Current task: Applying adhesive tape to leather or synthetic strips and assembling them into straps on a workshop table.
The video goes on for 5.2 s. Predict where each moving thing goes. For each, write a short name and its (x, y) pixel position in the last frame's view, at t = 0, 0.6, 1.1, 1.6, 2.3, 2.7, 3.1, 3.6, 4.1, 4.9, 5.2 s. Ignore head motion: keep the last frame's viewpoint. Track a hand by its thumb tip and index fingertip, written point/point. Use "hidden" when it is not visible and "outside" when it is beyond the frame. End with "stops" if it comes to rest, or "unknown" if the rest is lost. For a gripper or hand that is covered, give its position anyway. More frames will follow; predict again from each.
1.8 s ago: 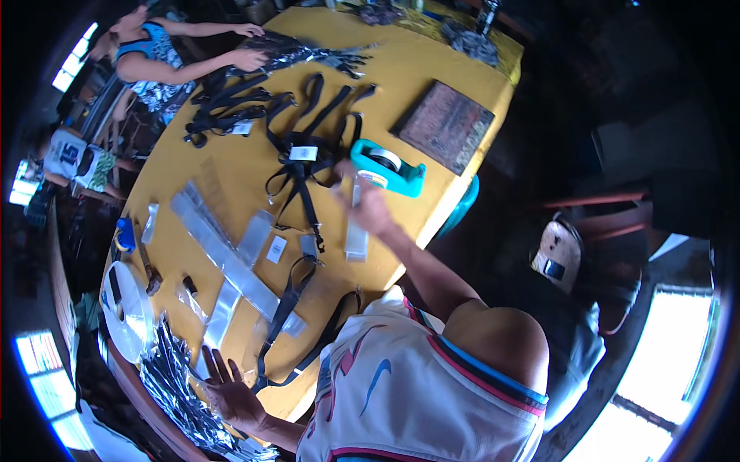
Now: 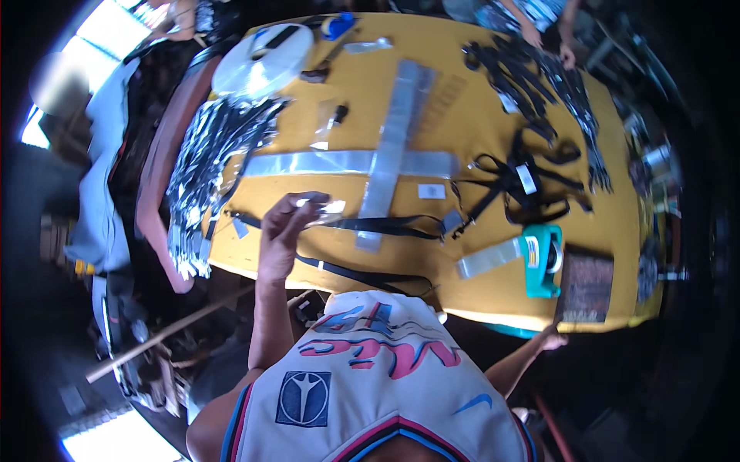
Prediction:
clear plastic sleeve: (327, 211) (318, 234) (343, 246) (356, 237) (359, 235) (337, 233) (344, 235) (342, 230) (343, 235) (348, 246) (348, 244)
left hand: (307, 208)/(318, 204) (306, 222)/(315, 219) (334, 243)/(335, 239) (351, 252)/(351, 244) (353, 246)/(356, 238) (341, 231)/(345, 225) (348, 232)/(340, 233) (333, 214)/(336, 206) (333, 223)/(330, 219) (326, 229)/(334, 222) (335, 231)/(341, 222)
right hand: (553, 315)/(558, 325) (528, 218)/(533, 208) (378, 220)/(373, 200) (366, 227)/(361, 205) (356, 226)/(362, 203) (339, 213)/(338, 192) (341, 217)/(347, 187) (345, 219)/(346, 187) (347, 218)/(350, 182) (348, 215)/(357, 184) (346, 221)/(358, 194)

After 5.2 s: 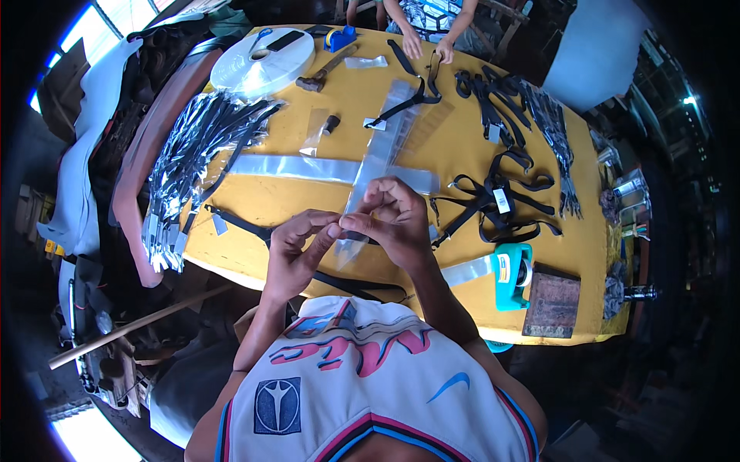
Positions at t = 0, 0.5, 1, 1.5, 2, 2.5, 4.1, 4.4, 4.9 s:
left hand: (336, 230)/(341, 222) (336, 227)/(328, 230) (338, 230)/(338, 226) (339, 232)/(337, 227) (344, 229)/(344, 226) (351, 229)/(349, 222) (338, 228)/(340, 223) (343, 227)/(343, 222) (359, 240)/(361, 234)
right hand: (349, 220)/(362, 197) (355, 218)/(363, 191) (353, 224)/(358, 199) (352, 222)/(364, 206) (361, 213)/(357, 183) (366, 227)/(376, 197) (360, 215)/(363, 193) (369, 222)/(375, 196) (367, 227)/(374, 200)

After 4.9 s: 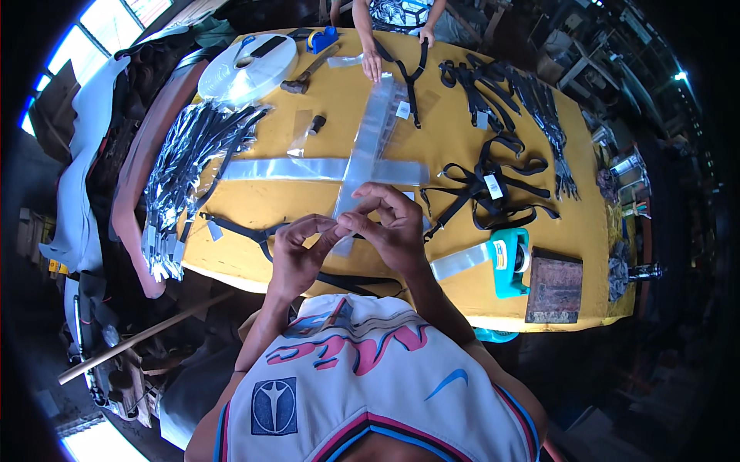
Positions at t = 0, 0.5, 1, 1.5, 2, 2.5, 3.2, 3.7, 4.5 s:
clear plastic sleeve: (343, 237) (337, 231) (290, 205) (205, 239) (247, 224) (370, 172) (414, 228) (407, 237) (408, 258)
left hand: (343, 233)/(344, 227) (331, 226)/(332, 221) (246, 172)/(267, 174) (95, 238)/(99, 233) (105, 227)/(112, 222) (289, 182)/(256, 165) (382, 245)/(381, 233) (347, 236)/(341, 235) (374, 252)/(371, 246)
right hand: (347, 219)/(353, 192) (346, 223)/(345, 197) (317, 242)/(316, 220) (387, 251)/(381, 233) (398, 227)/(396, 217) (418, 224)/(425, 207) (391, 223)/(397, 210) (486, 188)/(455, 196) (483, 260)/(469, 258)

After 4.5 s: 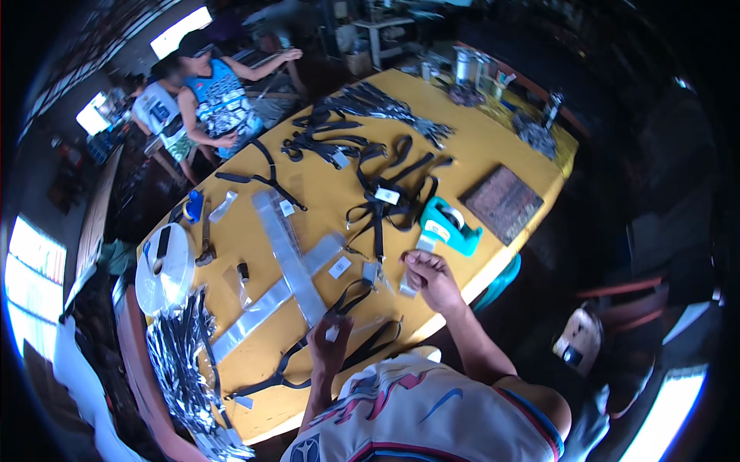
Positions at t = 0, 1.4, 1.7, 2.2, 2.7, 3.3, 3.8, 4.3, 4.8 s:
clear plastic sleeve: (370, 303) (394, 281) (405, 287) (422, 297) (439, 308) (385, 303) (382, 301) (345, 315) (345, 322)
left hand: (349, 320)/(344, 319) (402, 297)/(399, 294) (457, 290)/(448, 279) (446, 262)/(438, 258) (455, 312)/(448, 311) (387, 316)/(383, 309) (379, 311)/(380, 310) (344, 320)/(348, 319) (344, 313)/(346, 314)
right hand: (413, 253)/(403, 262) (542, 381)/(539, 372) (589, 405)/(585, 400) (595, 399)/(591, 396) (503, 346)/(517, 314) (395, 324)/(393, 314) (385, 320)/(393, 304) (351, 327)/(351, 302) (354, 303)/(347, 283)

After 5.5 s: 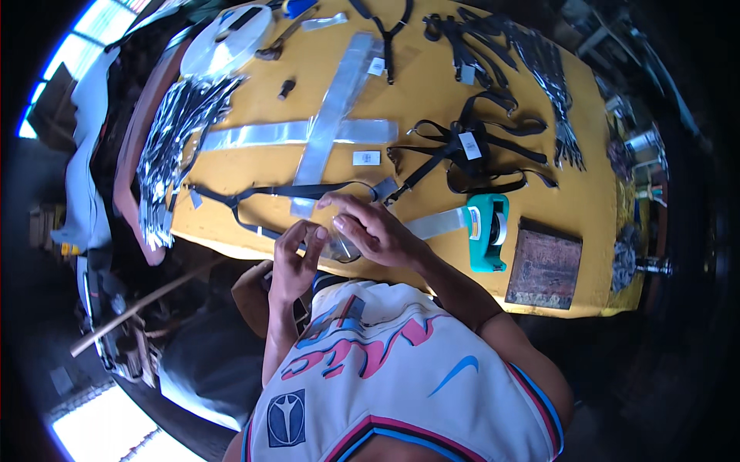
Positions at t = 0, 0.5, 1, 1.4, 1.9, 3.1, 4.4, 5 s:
clear plastic sleeve: (340, 246) (308, 229) (287, 238) (314, 249) (358, 264) (303, 235) (279, 227) (285, 230)
left hand: (324, 232)/(322, 236) (294, 219)/(298, 225) (288, 227)/(287, 227) (308, 224)/(310, 224) (339, 247)/(337, 244) (283, 199)/(281, 213) (273, 206)/(276, 206) (270, 200)/(279, 202)
right hand: (339, 220)/(324, 202) (309, 217)/(306, 187) (277, 213)/(279, 193) (311, 224)/(314, 196) (329, 227)/(325, 215) (299, 222)/(308, 184) (277, 196)/(279, 166) (281, 199)/(287, 171)

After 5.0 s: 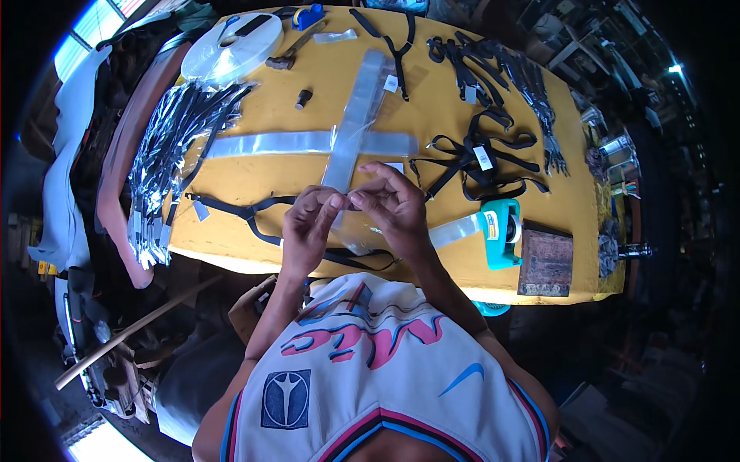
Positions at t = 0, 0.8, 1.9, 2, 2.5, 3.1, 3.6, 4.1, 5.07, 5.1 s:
clear plastic sleeve: (355, 231) (351, 219) (355, 225) (359, 225) (359, 226) (320, 259) (351, 260) (336, 236) (366, 195) (366, 196)
left hand: (339, 199)/(345, 202) (339, 205)/(342, 205) (336, 205)/(339, 199) (342, 207)/(343, 201) (352, 209)/(347, 205) (305, 272)/(304, 264) (323, 256)/(329, 267) (324, 226)/(325, 227) (354, 197)/(356, 193) (350, 193)/(356, 188)
right hand: (355, 198)/(357, 170) (357, 200)/(363, 167) (356, 199)/(365, 168) (357, 199)/(367, 168) (367, 188)/(369, 158) (314, 252)/(292, 225) (338, 247)/(323, 224) (338, 238)/(329, 209) (375, 188)/(380, 161) (376, 186)/(381, 160)

